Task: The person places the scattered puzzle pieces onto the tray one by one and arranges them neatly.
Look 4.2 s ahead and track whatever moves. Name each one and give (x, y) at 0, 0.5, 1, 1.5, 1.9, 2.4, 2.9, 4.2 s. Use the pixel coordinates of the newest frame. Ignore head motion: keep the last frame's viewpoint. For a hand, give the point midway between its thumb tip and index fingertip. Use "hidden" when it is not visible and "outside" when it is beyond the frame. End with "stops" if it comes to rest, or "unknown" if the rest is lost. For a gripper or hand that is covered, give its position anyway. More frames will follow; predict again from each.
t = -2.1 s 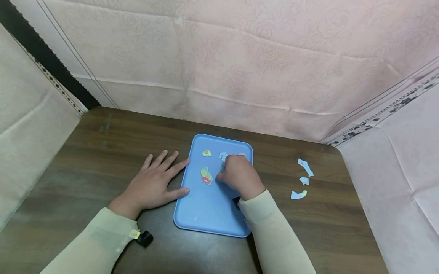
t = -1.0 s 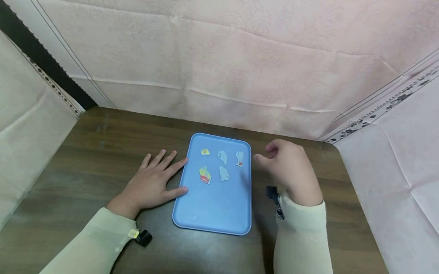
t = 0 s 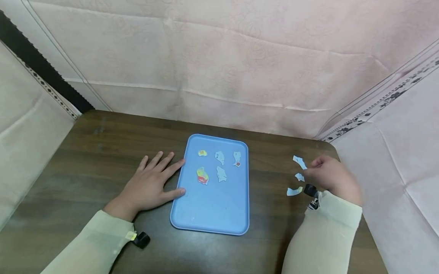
small star-shaped light blue puzzle piece: (300, 177) (298, 175) (298, 175) (297, 176) (300, 168) (295, 160) (273, 162) (234, 177)
right hand: (308, 173) (300, 177) (298, 178) (297, 177) (297, 170) (293, 162) (272, 164) (235, 178)

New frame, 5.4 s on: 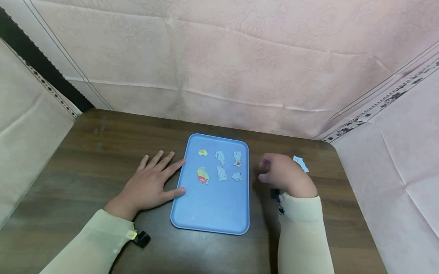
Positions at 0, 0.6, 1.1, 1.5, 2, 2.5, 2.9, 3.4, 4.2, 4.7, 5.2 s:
curved blue puzzle piece with yellow tip: (292, 192) (292, 192) (289, 193) (285, 187) (277, 185) (272, 183) (267, 176) (266, 173) (235, 171) (209, 183) (199, 193)
right hand: (261, 173) (287, 184) (288, 185) (283, 182) (282, 185) (273, 186) (267, 180) (265, 176) (235, 174) (207, 187) (198, 198)

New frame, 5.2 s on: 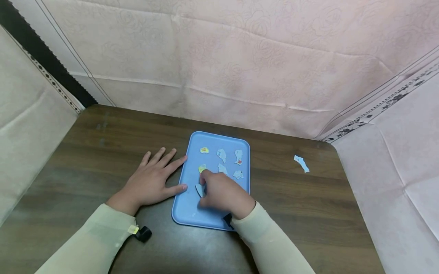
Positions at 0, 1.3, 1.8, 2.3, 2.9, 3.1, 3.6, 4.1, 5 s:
long angular light blue puzzle piece: (302, 163) (302, 163) (302, 163) (302, 163) (300, 160) (299, 160) (296, 161) (289, 150) (227, 172)
right hand: (199, 195) (225, 166) (278, 148) (296, 155) (298, 160) (297, 161) (294, 163) (286, 154) (229, 177)

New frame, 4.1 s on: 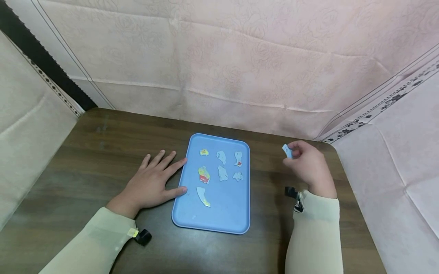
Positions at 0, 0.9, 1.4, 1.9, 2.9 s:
long angular light blue puzzle piece: (288, 151) (226, 174) (217, 183) (217, 186) (222, 194)
right hand: (286, 155) (229, 179) (218, 187) (217, 188) (233, 164)

